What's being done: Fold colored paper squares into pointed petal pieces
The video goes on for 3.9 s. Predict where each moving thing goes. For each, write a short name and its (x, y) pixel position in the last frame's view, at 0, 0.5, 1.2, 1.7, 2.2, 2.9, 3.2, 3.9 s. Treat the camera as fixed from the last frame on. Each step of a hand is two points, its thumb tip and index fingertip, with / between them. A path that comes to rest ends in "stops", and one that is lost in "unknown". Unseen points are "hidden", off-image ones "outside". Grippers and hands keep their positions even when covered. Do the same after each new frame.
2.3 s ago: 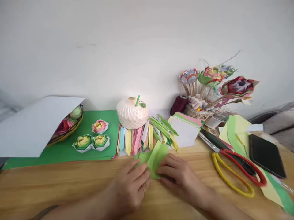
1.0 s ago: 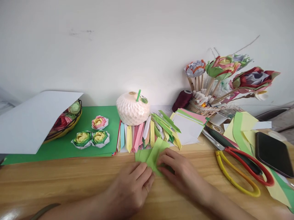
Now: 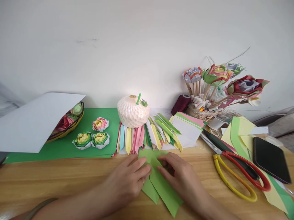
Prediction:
light green folded paper petal: (164, 184) (163, 184) (162, 183) (163, 183) (163, 185) (163, 186) (161, 187) (156, 170)
flat light green paper sheet: (150, 179) (150, 179) (150, 179) (150, 179) (150, 179) (150, 179) (148, 176) (148, 160)
left hand: (148, 174)/(150, 173) (147, 172)/(149, 170) (149, 172)/(152, 170) (148, 173)/(152, 170) (147, 176)/(153, 172) (147, 176)/(152, 171) (146, 174)/(154, 169) (150, 180)/(148, 182)
right hand: (160, 166)/(158, 163) (161, 164)/(158, 168) (160, 172)/(156, 174) (159, 174)/(158, 177) (166, 173)/(162, 179) (167, 173)/(167, 178) (175, 194)/(166, 198) (160, 184)/(159, 186)

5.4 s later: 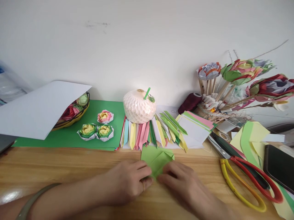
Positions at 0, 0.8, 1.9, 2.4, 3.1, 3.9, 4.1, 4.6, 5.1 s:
light green folded paper petal: (159, 164) (163, 181) (162, 181) (161, 163) (161, 165) (159, 164) stops
flat light green paper sheet: (151, 157) (155, 172) (155, 172) (157, 158) stops
left hand: (152, 180)/(147, 183) (150, 176)/(152, 174) (149, 175)/(154, 173) (146, 166)/(149, 162) (151, 169)/(148, 172) (150, 168)/(149, 170) (150, 166)/(149, 171) (149, 165)/(150, 171) (149, 162)/(149, 169)
right hand: (165, 178)/(160, 183) (164, 166)/(163, 168) (163, 172)/(157, 174) (184, 163)/(179, 170) (178, 172)/(173, 175) (173, 169)/(169, 174) (173, 170)/(170, 175) (172, 171)/(171, 176) (172, 168)/(172, 174)

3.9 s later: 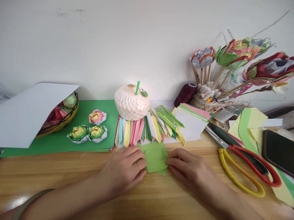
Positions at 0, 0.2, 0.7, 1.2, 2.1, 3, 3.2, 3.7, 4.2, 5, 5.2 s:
light green folded paper petal: (155, 161) (155, 160) (156, 161) (155, 159) (155, 158) (155, 158) (154, 157) (155, 157) (157, 162) (153, 161) (152, 154)
flat light green paper sheet: (153, 155) (153, 155) (153, 155) (153, 155) (153, 155) (153, 155) (153, 155) (153, 155) (156, 163) (155, 167) (154, 164)
left hand: (146, 165)/(146, 167) (146, 163)/(146, 168) (145, 162)/(146, 168) (145, 159)/(146, 166) (144, 158)/(144, 164) (150, 163)/(153, 166) (144, 171)/(152, 169) (140, 166)/(144, 168) (143, 166)/(146, 165) (143, 157)/(148, 157) (142, 155)/(145, 159)
right hand: (170, 164)/(167, 169) (170, 165)/(168, 170) (170, 165)/(169, 171) (169, 162)/(169, 169) (168, 160)/(168, 166) (168, 167)/(159, 169) (170, 168)/(161, 169) (179, 169)/(168, 174) (167, 160)/(159, 151) (171, 167)/(161, 158) (162, 166)/(155, 157)

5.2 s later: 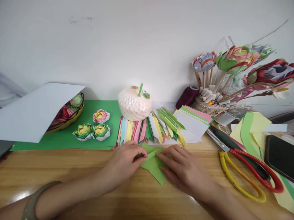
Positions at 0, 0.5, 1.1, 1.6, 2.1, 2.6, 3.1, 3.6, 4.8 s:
left hand: (143, 155)/(146, 159) (146, 163)/(146, 163) (145, 161)/(146, 161) (146, 160)/(146, 163) (144, 157)/(142, 164) (143, 155)/(141, 162) (143, 152)/(143, 156) (144, 161)/(147, 161) (144, 155)/(143, 158)
right hand: (163, 166)/(156, 158) (164, 162)/(158, 150) (165, 165)/(162, 166) (165, 162)/(163, 167) (164, 160)/(164, 165) (163, 156)/(163, 163) (165, 156)/(162, 155) (164, 165)/(158, 163) (162, 157)/(160, 159)

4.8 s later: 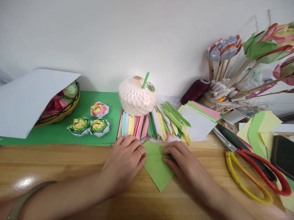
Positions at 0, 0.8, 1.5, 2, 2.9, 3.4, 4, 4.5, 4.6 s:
light green folded paper petal: (155, 157) (157, 166) (159, 163) (161, 158) (162, 158) (165, 161) (162, 159) (157, 161) (157, 162)
flat light green paper sheet: (158, 167) (158, 167) (158, 167) (158, 167) (158, 167) (158, 167) (158, 167) (157, 157) (157, 157)
left hand: (146, 153)/(144, 156) (156, 163)/(154, 166) (149, 157)/(150, 167) (148, 155)/(148, 164) (147, 156)/(146, 160) (148, 154)/(145, 162) (152, 167)/(152, 156) (152, 167)/(149, 161) (150, 164)/(150, 160)
right hand: (165, 155)/(163, 158) (163, 169)/(156, 168) (170, 167)/(162, 168) (170, 163)/(165, 150) (182, 154)/(180, 160) (188, 158)/(184, 161) (175, 162)/(174, 150) (160, 172)/(160, 166) (157, 175)/(160, 164)

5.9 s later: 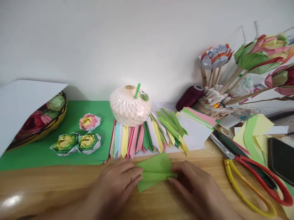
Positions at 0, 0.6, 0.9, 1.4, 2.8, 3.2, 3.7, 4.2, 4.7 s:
light green folded paper petal: (156, 177) (155, 174) (155, 172) (155, 173) (159, 172) (159, 172) (153, 172) (153, 171) (154, 173)
left hand: (140, 171)/(144, 173) (134, 166)/(137, 174) (134, 164)/(138, 173) (136, 165)/(138, 175) (149, 185)/(156, 174) (150, 187)/(157, 174) (135, 192)/(139, 178) (131, 195)/(137, 179) (128, 182)/(134, 175)
right hand: (172, 177)/(170, 176) (174, 172)/(174, 175) (174, 171)/(177, 177) (174, 172)/(179, 176) (182, 196)/(170, 185) (184, 195)/(168, 183) (186, 194)/(169, 179) (182, 194)/(165, 176) (164, 180)/(163, 165)

